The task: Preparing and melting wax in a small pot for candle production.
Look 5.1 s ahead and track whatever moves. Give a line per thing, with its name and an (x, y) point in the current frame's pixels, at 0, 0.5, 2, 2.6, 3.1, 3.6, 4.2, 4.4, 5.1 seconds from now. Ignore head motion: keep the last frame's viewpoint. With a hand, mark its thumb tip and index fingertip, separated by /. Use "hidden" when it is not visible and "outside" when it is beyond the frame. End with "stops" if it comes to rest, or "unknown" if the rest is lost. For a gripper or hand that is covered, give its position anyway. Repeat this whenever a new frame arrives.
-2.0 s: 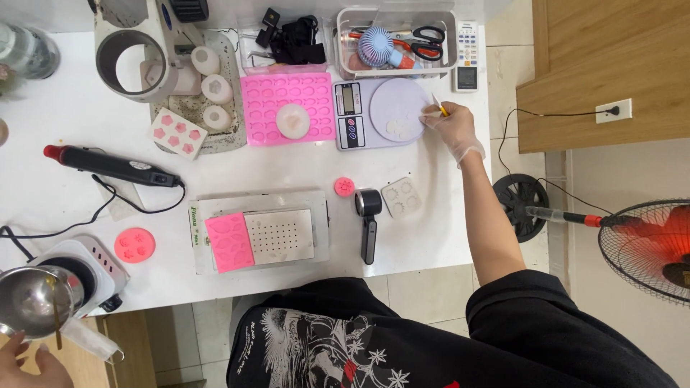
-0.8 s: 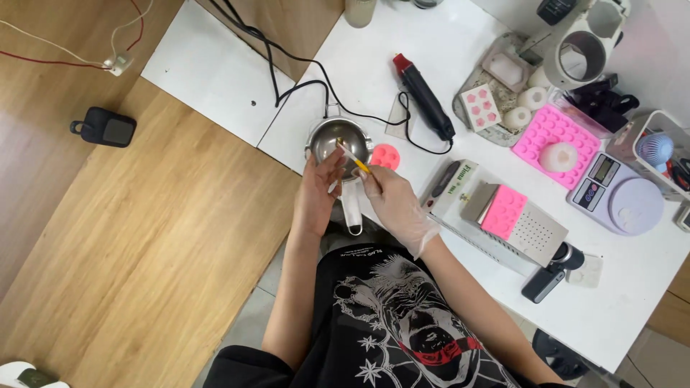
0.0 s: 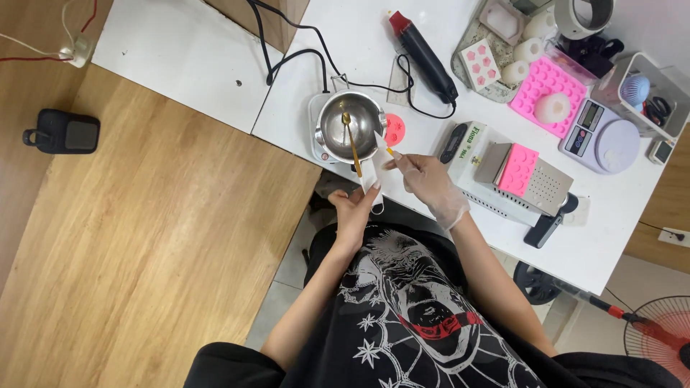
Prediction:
yellow-handled craft spatula: (390, 152) (382, 157) (408, 168) (368, 159) (374, 151) (434, 190) (595, 221) (577, 222) (571, 217)
small white wax leaf: hidden hidden hidden hidden hidden hidden (508, 214) (508, 214) (495, 207)
left hand: (373, 183)/(349, 189) (369, 175)/(362, 185) (369, 173)/(363, 184) (312, 163)/(336, 139) (322, 146)/(341, 133) (351, 135)/(345, 121) (478, 197)/(478, 179) (493, 222)/(487, 213) (499, 208)/(488, 218)
right hand: (397, 154)/(387, 167) (387, 157)/(384, 181) (411, 175)/(413, 168) (384, 163)/(372, 168) (383, 159)/(377, 164) (442, 200)/(436, 196) (578, 223)/(569, 221) (568, 224)/(559, 220) (564, 224)/(552, 221)

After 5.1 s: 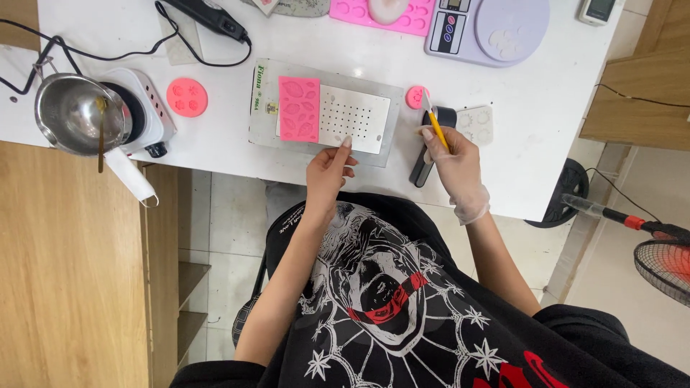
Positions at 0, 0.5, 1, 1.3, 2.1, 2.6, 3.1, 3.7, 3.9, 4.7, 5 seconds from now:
yellow-handled craft spatula: (434, 122) (420, 118) (364, 119) (307, 94) (39, 116) (77, 112) (59, 116) (109, 140) (114, 142) (123, 128) (127, 131)
small white wax leaf: (348, 141) (359, 145) (319, 129) (262, 120) (72, 139) (83, 129) (96, 143) (85, 121) (90, 119) (94, 112) (96, 114)
left hand: (348, 142)/(351, 156) (352, 148)/(364, 149) (297, 138)/(319, 140) (235, 134)/(265, 130) (93, 144)/(108, 143) (88, 146)/(99, 141) (107, 147)/(123, 150) (82, 136)/(92, 131) (85, 136)/(94, 128) (91, 126)/(99, 121) (94, 127)/(101, 127)
right hand: (425, 134)/(419, 134) (404, 134)/(396, 125) (337, 134)/(332, 118) (282, 122)/(275, 112) (41, 132)/(63, 143) (73, 137)/(66, 120) (61, 148)/(67, 143) (94, 147)/(108, 142) (102, 144)/(113, 141) (116, 132)/(113, 117) (118, 134)/(117, 119)

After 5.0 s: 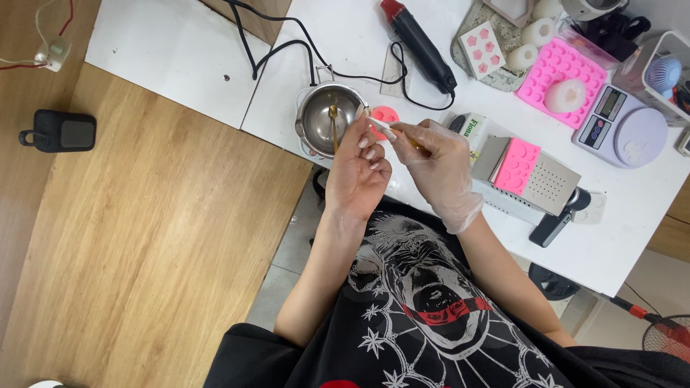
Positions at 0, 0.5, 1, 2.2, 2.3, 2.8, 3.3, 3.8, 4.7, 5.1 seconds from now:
yellow-handled craft spatula: (401, 135) (395, 137) (407, 137) (394, 132) (395, 133) (398, 133) (431, 124) (488, 157) (624, 222) (641, 234)
small white wax leaf: (364, 109) (361, 111) (361, 111) (364, 112) (366, 112) (362, 111) (379, 118) (442, 150) (575, 206) (603, 218)
left hand: (358, 119)/(364, 121) (355, 120)/(361, 122) (354, 127)/(366, 117) (357, 125)/(363, 116) (359, 124)/(365, 114) (355, 123)/(364, 114) (370, 129)/(378, 126) (423, 151)/(433, 155) (554, 200)/(555, 209) (585, 216)/(581, 226)
right hand: (393, 135)/(395, 122) (389, 138)/(390, 125) (397, 135)/(397, 129) (387, 132)/(390, 128) (388, 132)/(392, 126) (390, 129)/(392, 127) (407, 134)/(417, 116) (452, 165)/(460, 133) (591, 221)/(602, 205) (617, 233)/(623, 225)

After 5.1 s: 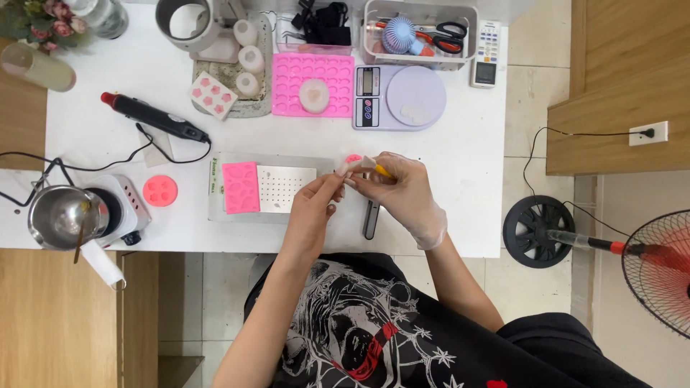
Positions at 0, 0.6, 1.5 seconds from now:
yellow-handled craft spatula: (379, 169) (411, 163) (449, 84)
small white wax leaf: (345, 172) (383, 162) (426, 89)
left hand: (339, 178)/(345, 187) (379, 163)/(383, 175) (361, 168)/(361, 173)
right hand: (354, 183)/(356, 171) (395, 166)/(390, 166) (429, 86)/(428, 89)

